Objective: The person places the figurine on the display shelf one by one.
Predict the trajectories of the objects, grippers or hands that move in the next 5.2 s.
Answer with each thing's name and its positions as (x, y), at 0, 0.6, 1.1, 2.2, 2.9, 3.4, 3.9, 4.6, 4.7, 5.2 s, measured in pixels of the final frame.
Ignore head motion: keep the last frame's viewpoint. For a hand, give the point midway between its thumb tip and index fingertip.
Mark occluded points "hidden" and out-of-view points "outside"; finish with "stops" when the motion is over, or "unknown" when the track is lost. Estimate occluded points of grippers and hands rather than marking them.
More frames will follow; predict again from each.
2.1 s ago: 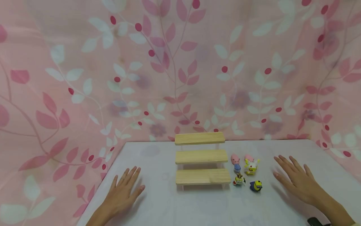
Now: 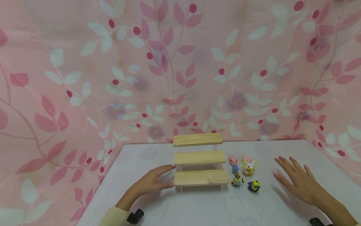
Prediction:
yellow and navy minion figurine: (254, 186) (254, 186) (254, 186) (254, 186) (254, 186) (254, 186) (255, 183) (240, 173) (236, 172) (222, 171)

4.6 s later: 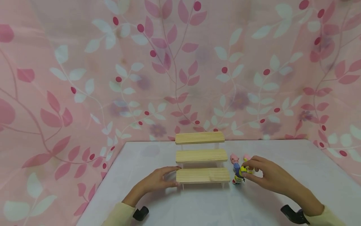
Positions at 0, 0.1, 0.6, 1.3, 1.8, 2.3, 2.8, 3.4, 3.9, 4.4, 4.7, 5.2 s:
yellow and navy minion figurine: (242, 171) (238, 170) (223, 169) (206, 169) (197, 169) (189, 170) (188, 172) stops
right hand: (242, 175) (238, 173) (223, 172) (206, 171) (196, 171) (188, 172) (186, 173) (188, 174) (199, 173) (211, 171) (217, 173) (225, 175)

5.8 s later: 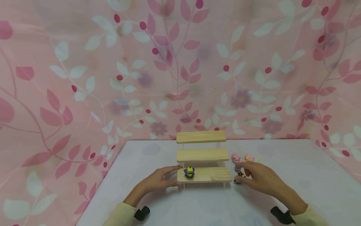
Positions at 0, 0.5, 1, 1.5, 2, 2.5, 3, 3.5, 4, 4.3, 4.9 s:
white, red and brown figurine: (239, 178) (239, 178) (240, 178) (240, 177) (241, 174) (236, 171) (225, 171) (220, 171) stops
right hand: (235, 177) (237, 176) (238, 177) (238, 177) (239, 174) (235, 171) (223, 170) (218, 170) (218, 169) (222, 169) (231, 168)

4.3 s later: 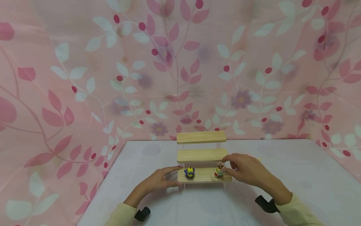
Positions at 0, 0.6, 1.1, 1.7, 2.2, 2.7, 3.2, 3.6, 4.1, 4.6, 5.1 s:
small light blue figurine: (238, 166) (238, 166) (238, 166) (239, 165) (238, 165) (238, 165) (238, 165) (239, 163) (236, 158) (221, 152) (204, 149)
right hand: (222, 169) (231, 168) (235, 168) (237, 169) (238, 169) (238, 169) (237, 170) (238, 167) (235, 161) (220, 156) (203, 151)

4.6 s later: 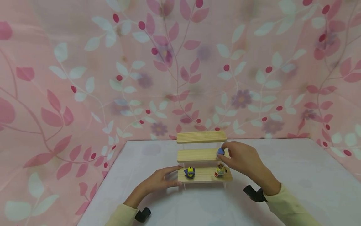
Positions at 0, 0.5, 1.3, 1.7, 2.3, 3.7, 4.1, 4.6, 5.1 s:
small light blue figurine: (221, 152) (204, 149) (189, 150) stops
right hand: (220, 156) (203, 151) (188, 152) (187, 152) (188, 152) (229, 161) (237, 162) (246, 165) (251, 166)

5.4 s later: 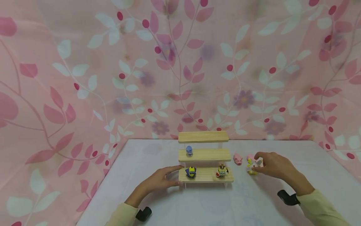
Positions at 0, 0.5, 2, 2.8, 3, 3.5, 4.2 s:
yellow figurine with white bunny hood: (254, 166) (253, 166) (255, 166) (249, 156) (244, 153) (233, 149) (221, 149)
right hand: (254, 168) (254, 170) (255, 170) (248, 159) (244, 155) (232, 151) (221, 150)

